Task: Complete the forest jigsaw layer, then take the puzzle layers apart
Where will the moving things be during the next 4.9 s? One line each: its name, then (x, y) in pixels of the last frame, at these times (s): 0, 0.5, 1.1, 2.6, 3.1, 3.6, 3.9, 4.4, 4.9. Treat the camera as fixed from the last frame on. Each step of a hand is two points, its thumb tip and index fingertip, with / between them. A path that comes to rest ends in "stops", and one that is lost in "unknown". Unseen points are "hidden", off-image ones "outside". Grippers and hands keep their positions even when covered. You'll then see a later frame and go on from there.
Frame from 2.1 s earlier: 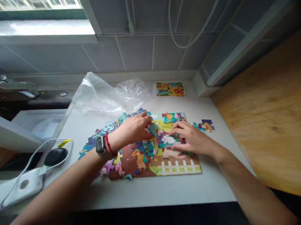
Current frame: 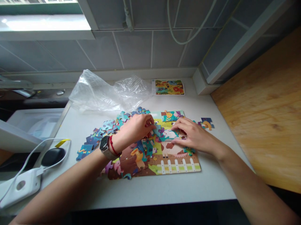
light teal puzzle piece: (157, 130) (155, 129) (159, 123) (160, 127) (161, 130) (160, 131) (160, 131) (160, 133) (160, 142)
puzzle section with white rabbit: (169, 134) (169, 134) (168, 137) (168, 138) (168, 143) (168, 143) (168, 143) (167, 147) (167, 156)
brown tree and kangaroo puzzle section: (132, 159) (132, 159) (132, 159) (132, 159) (132, 159) (132, 159) (132, 159) (132, 159) (133, 168)
teal puzzle piece with rabbit ears: (148, 148) (148, 148) (148, 148) (150, 145) (148, 132) (149, 133) (150, 135) (151, 140) (152, 144)
left hand: (154, 127)/(152, 127) (152, 124)/(150, 126) (154, 121)/(153, 122) (145, 147)/(148, 136) (144, 135)/(147, 127) (146, 136)/(148, 130) (153, 132)/(148, 133) (152, 137)/(146, 136) (140, 156)/(146, 146)
right hand: (172, 140)/(171, 132) (173, 140)/(173, 132) (170, 142)/(169, 134) (171, 144)/(168, 135) (173, 148)/(172, 140) (172, 148)/(170, 139) (172, 147)/(171, 138) (170, 157)/(172, 144) (174, 159)/(171, 153)

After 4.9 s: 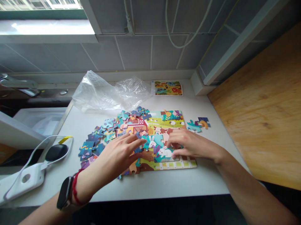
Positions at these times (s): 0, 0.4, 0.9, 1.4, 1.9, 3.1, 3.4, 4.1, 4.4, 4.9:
light teal puzzle piece: (159, 139) (157, 145) (155, 147) (155, 145) (155, 145) (151, 148) (151, 148) hidden hidden hidden
puzzle section with white rabbit: (165, 153) (164, 159) (161, 162) (161, 161) hidden hidden hidden (148, 167) (148, 167) (146, 168)
brown tree and kangaroo puzzle section: (132, 164) (125, 152) (119, 151) (116, 153) (115, 158) (123, 148) (123, 148) (124, 144) (125, 140) (126, 138)
teal puzzle piece with rabbit ears: (150, 142) (145, 147) (145, 147) (145, 147) (145, 147) (145, 147) (145, 147) (141, 150) (141, 151) (138, 154)
left hand: (140, 152)/(145, 143) (136, 174)/(138, 151) (131, 174)/(133, 151) (128, 179)/(130, 167) (102, 192)/(104, 187) (133, 173)/(131, 148) (133, 178)/(130, 147) (130, 165)/(130, 147) (131, 160)/(133, 143) (131, 163)/(136, 150)
right hand: (171, 156)/(168, 150) (171, 158)/(165, 155) (170, 171)/(161, 158) (168, 167)/(162, 155) (143, 168)/(139, 163) (151, 161)/(145, 152) (150, 162)/(145, 153) (146, 158)/(140, 149) (146, 160)/(141, 149) (145, 160)/(140, 150)

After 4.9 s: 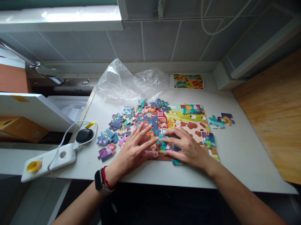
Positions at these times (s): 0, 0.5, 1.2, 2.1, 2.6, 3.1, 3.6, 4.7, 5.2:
puzzle section with white rabbit: (176, 156) (175, 156) (182, 156) (188, 153) stops
brown tree and kangaroo puzzle section: (148, 128) (148, 127) (147, 132) (146, 130) (146, 130) (146, 130) (152, 130) stops
teal puzzle piece with rabbit ears: (162, 143) (162, 142) (174, 140) stops
left hand: (153, 152)/(158, 139) (151, 149)/(159, 144) (138, 151)/(144, 145) (129, 145)/(135, 140) (120, 142)/(128, 134) (126, 143)/(134, 136) (136, 147)/(143, 138) (115, 150)/(115, 141) (116, 150)/(113, 140)
right hand: (166, 150)/(161, 141) (166, 150)/(161, 141) (193, 164)/(187, 157) (196, 163)/(192, 148) (197, 161)/(190, 155) (197, 161)/(191, 155) (204, 160)/(199, 155) (219, 154)/(215, 149) (229, 152)/(222, 149)

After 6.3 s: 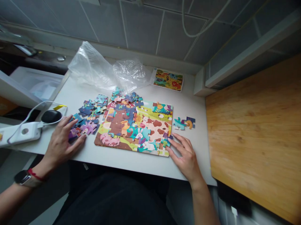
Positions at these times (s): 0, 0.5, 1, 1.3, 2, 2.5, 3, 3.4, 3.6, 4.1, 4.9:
right hand: (169, 147)/(167, 139) (169, 144)/(163, 139) (171, 145)/(171, 135) (180, 144)/(175, 135) (191, 135)/(181, 133) (127, 142)/(120, 141) (163, 121)/(162, 115) (161, 114)/(158, 103) (161, 115)/(159, 102) (166, 115)/(160, 103) (162, 111)/(161, 105)

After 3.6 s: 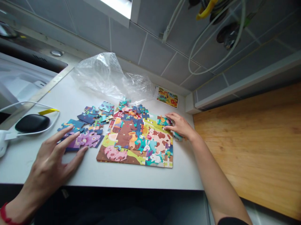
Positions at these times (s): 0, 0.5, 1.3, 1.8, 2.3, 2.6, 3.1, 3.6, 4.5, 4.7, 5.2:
teal puzzle section with orange plant: (164, 121) (164, 121) (165, 120) (165, 121) (168, 123) (169, 123) (172, 128) (158, 152) (142, 157) (141, 156) (138, 155)
left hand: (87, 149)/(78, 131) (88, 149)/(78, 131) (87, 148)/(78, 131) (84, 148)/(79, 134) (84, 148)/(80, 134) (83, 149)/(80, 134) (85, 148)/(81, 134) (83, 149)/(81, 135) (124, 160)/(132, 158) (125, 163)/(132, 157) (123, 160)/(132, 156)
right hand: (164, 128)/(163, 116) (168, 128)/(163, 117) (164, 124)/(164, 119) (165, 125)/(164, 119) (167, 126)/(168, 120) (169, 126)/(168, 120) (172, 126)/(173, 125) (159, 144)/(160, 144) (158, 149)/(156, 143) (152, 157)/(152, 146) (146, 164)/(139, 157)

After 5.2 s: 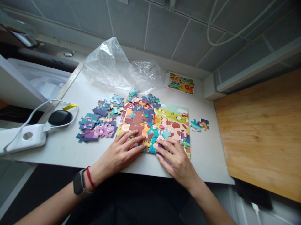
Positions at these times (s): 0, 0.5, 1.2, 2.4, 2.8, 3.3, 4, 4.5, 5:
yellow and purple puzzle piece: hidden hidden hidden hidden (96, 129) (124, 125) (147, 130) (148, 127) (150, 123)
left hand: (137, 150)/(145, 146) (140, 150)/(146, 145) (141, 151)/(148, 146) (100, 139)/(97, 123) (104, 136)/(105, 125) (126, 132)/(120, 119) (138, 140)/(141, 135) (146, 132)/(150, 127) (145, 122)/(141, 116)
right hand: (160, 154)/(153, 147) (161, 155)/(152, 146) (162, 157)/(154, 149) (164, 159)/(159, 157) (163, 159)/(157, 156) (164, 157)/(159, 155) (152, 134)/(147, 125) (173, 121)/(167, 118) (156, 133)/(156, 121)

